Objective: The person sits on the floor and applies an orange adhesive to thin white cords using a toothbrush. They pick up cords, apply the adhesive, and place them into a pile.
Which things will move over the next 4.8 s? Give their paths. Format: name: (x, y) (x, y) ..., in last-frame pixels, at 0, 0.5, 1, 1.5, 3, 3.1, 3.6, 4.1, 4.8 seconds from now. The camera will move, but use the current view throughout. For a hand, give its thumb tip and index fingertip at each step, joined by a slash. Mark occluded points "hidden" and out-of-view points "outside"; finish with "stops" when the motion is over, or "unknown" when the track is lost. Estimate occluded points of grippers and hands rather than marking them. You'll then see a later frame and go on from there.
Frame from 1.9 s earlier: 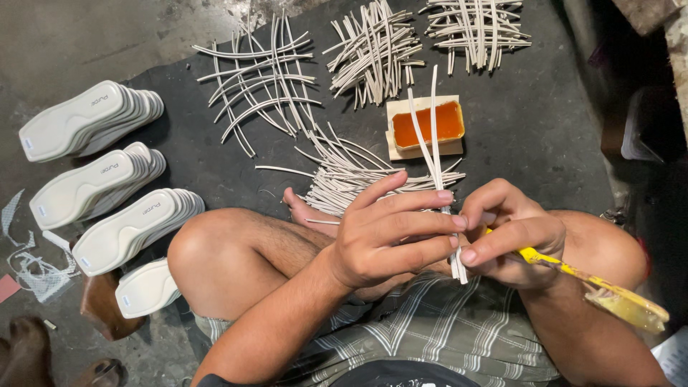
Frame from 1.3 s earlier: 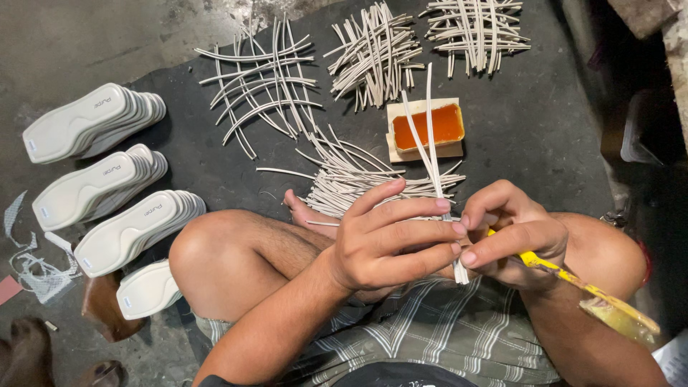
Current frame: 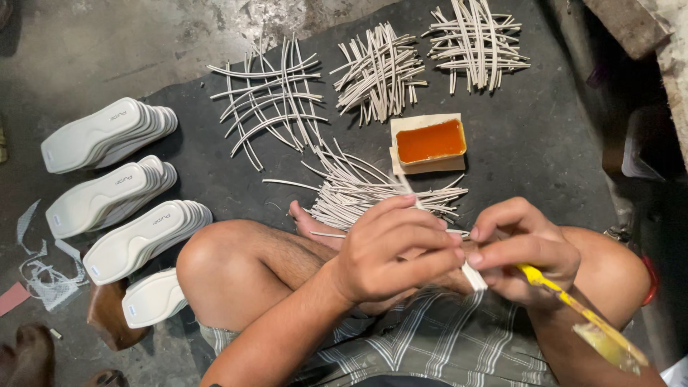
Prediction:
yellow toothbrush: (570, 301) (551, 200) (519, 245) (461, 205) (475, 159) (471, 159) (484, 156) (452, 181) (470, 187)
pair of thin white cords: (441, 236) (428, 292) (421, 297) (391, 186) (413, 291) (413, 292) (379, 246) (380, 271) (389, 245)
left hand: (448, 272)/(454, 257) (442, 246)/(445, 228) (434, 229)/(435, 216) (367, 167)/(357, 156) (434, 239)/(436, 222) (434, 240)/(437, 221) (391, 189)/(389, 179) (404, 199)/(404, 187) (400, 183)/(401, 171)
right hand: (474, 269)/(475, 254) (467, 227)/(462, 213) (464, 225)/(465, 211) (438, 233)/(435, 226) (480, 168)/(480, 149) (479, 169)/(477, 153) (483, 164)/(479, 154) (461, 189)/(457, 176) (438, 192)/(432, 177)

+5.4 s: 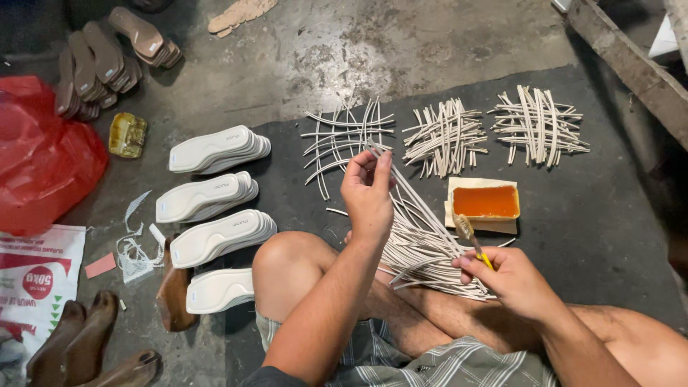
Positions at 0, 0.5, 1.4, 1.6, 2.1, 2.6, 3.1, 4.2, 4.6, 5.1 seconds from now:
yellow toothbrush: (477, 247) (521, 238) (551, 233) (555, 233) (550, 239) (547, 239) (563, 222) (568, 210) (544, 216) (494, 226)
pair of thin white cords: (419, 206) (463, 222) (463, 297) (469, 297) (458, 283) (450, 283) (442, 161) hidden hidden hidden
left hand: (385, 157)/(381, 155) (478, 246)/(494, 236) (495, 260)/(497, 251) (494, 261)/(497, 250) (484, 248)/(486, 236) (473, 241)/(477, 232) (434, 170)/(433, 162) (423, 222)/(432, 216) (448, 231)/(445, 228) (458, 231)/(452, 225)
right hand: (465, 263)/(456, 268) (507, 256)/(501, 258) (515, 246)/(515, 243) (517, 245)/(516, 242) (541, 241)/(541, 230) (548, 242)/(549, 231) (559, 223)/(565, 220) (566, 214)/(569, 206) (539, 227)/(542, 213) (486, 243)/(487, 241)

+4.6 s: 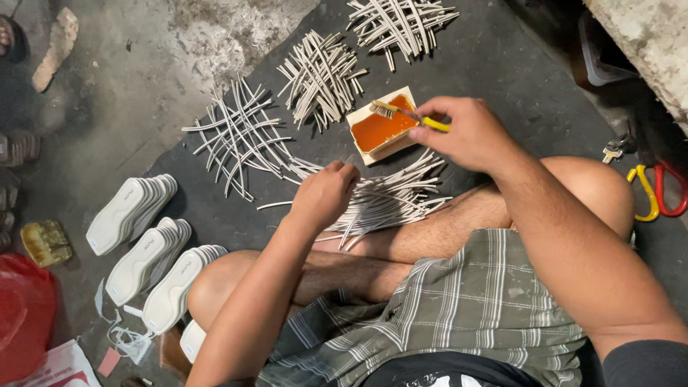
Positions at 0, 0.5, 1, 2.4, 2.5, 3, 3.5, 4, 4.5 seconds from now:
yellow toothbrush: (419, 118) (391, 150) (437, 87) (426, 131) (434, 130) (443, 124) (438, 127) (436, 125) (412, 131)
pair of thin white cords: hidden (366, 171) (399, 82) (369, 233) (377, 235) (370, 231) (382, 236) (390, 237) (356, 228)
left hand: (352, 181)/(350, 179) (360, 175)/(355, 172) (365, 186)/(368, 177) (373, 186)/(380, 172) (375, 187)/(383, 174) (376, 186)/(374, 169) (372, 182)/(376, 168) (379, 185)/(373, 169) (358, 169)/(344, 155)
right hand: (418, 133)/(418, 116) (389, 172)/(395, 168) (433, 109)/(437, 102) (396, 167)/(388, 154) (399, 164)/(393, 153) (404, 162)/(399, 151) (398, 162)/(395, 150) (397, 162)/(395, 151) (394, 147)/(399, 127)

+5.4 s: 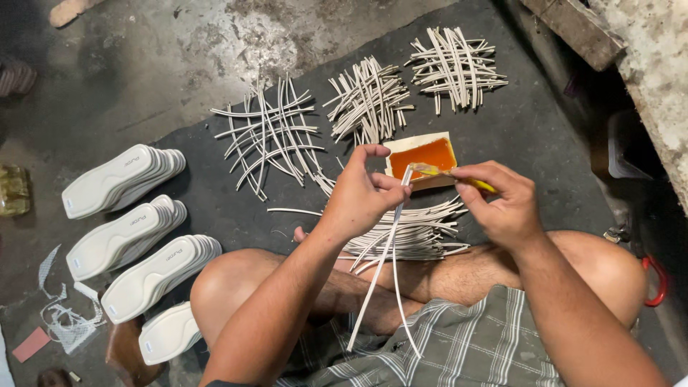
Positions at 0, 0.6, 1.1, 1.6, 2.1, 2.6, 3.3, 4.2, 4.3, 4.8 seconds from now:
yellow toothbrush: (460, 177) (459, 169) (420, 199) (449, 181) (452, 182) (476, 171) (469, 174) (462, 171) (469, 163) (473, 161)
pair of thin white cords: (389, 245) (392, 244) (391, 169) (371, 152) (404, 196) (401, 244) (406, 249) (389, 247) (387, 247) (249, 134)
left hand: (406, 189)/(386, 155) (409, 189)/(382, 145) (377, 137)/(349, 119) (353, 135)/(348, 143) (427, 204)/(424, 197) (432, 204)/(425, 184) (432, 204)/(429, 190) (415, 195)/(414, 185) (414, 197)/(413, 187) (246, 112)/(239, 103)
right hand: (460, 186)/(455, 171) (462, 179)/(460, 164) (406, 213)/(402, 211) (432, 198)/(426, 199) (437, 199)/(435, 199) (445, 194)/(442, 190) (447, 190)/(444, 183) (463, 176)/(463, 166) (470, 169)/(470, 157) (473, 167)/(476, 156)

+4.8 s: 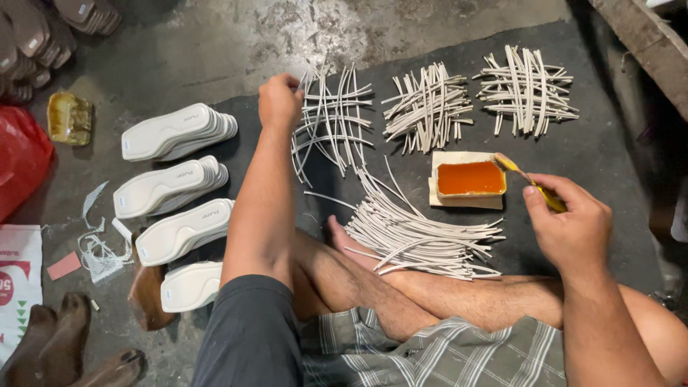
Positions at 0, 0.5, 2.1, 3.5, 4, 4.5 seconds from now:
yellow toothbrush: (531, 181) (520, 182) (502, 211) (491, 196) (492, 173) (517, 168)
pair of thin white cords: hidden hidden hidden (465, 227) (443, 236) (424, 243)
left hand: (302, 91)/(296, 80) (302, 100)/(295, 94) (510, 195)/(518, 166) (454, 163)/(450, 151) (450, 171)/(447, 162) (446, 183)/(449, 173)
right hand: (530, 187)/(536, 176) (520, 187)/(524, 175) (492, 222)/(484, 211) (465, 211)/(456, 223) (486, 190)/(476, 177) (521, 176)/(525, 163)

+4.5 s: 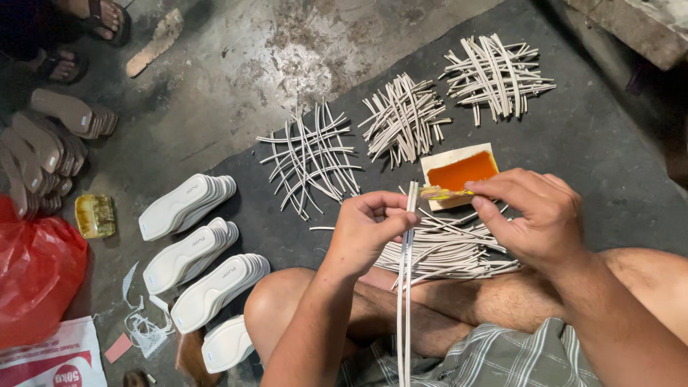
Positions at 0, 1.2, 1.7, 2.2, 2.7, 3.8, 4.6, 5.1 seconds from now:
yellow toothbrush: (469, 192) (452, 205) (481, 208) (491, 185) (488, 183) (483, 175) (488, 177) (452, 176)
pair of thin white cords: (405, 279) (371, 176) (403, 228) (411, 256) (407, 261) (277, 175) (293, 173) (293, 173)
left hand: (412, 217)/(415, 206) (334, 153)/(338, 157) (448, 224)/(451, 214) (434, 209)/(433, 197) (422, 208)/(427, 194) (266, 152)/(259, 149) (401, 213)/(410, 206) (401, 222)/(401, 217)
right hand: (475, 199)/(475, 186) (438, 218)/(436, 224) (473, 221)/(474, 218) (490, 194)/(484, 173) (496, 194)/(488, 173) (480, 181)/(478, 161) (484, 184)/(485, 164) (447, 195)/(450, 176)

